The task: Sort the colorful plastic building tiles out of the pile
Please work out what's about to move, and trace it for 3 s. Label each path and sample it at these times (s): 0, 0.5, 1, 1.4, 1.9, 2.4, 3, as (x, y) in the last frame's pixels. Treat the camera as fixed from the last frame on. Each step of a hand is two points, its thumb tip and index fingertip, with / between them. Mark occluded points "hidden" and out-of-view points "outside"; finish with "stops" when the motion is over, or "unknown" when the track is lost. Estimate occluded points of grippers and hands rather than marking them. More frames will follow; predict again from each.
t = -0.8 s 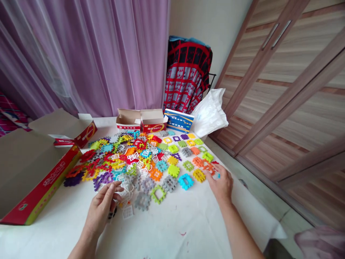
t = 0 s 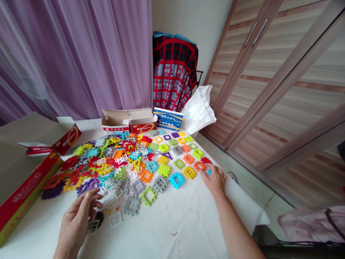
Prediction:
red plastic tile: (129, 145) (129, 145) (129, 145) (129, 145) (129, 145) (127, 143) (111, 205)
left hand: (92, 192)/(98, 191) (67, 195)/(77, 194) (68, 194)/(77, 194) (68, 193)/(78, 194) (70, 193)/(79, 193) (71, 192)/(78, 193) (112, 198)/(113, 205)
right hand: (202, 170)/(204, 165) (203, 169)/(204, 166) (143, 155)/(139, 152) (132, 151)/(131, 147) (130, 152)/(130, 147) (131, 142)/(131, 141) (115, 211)/(113, 204)

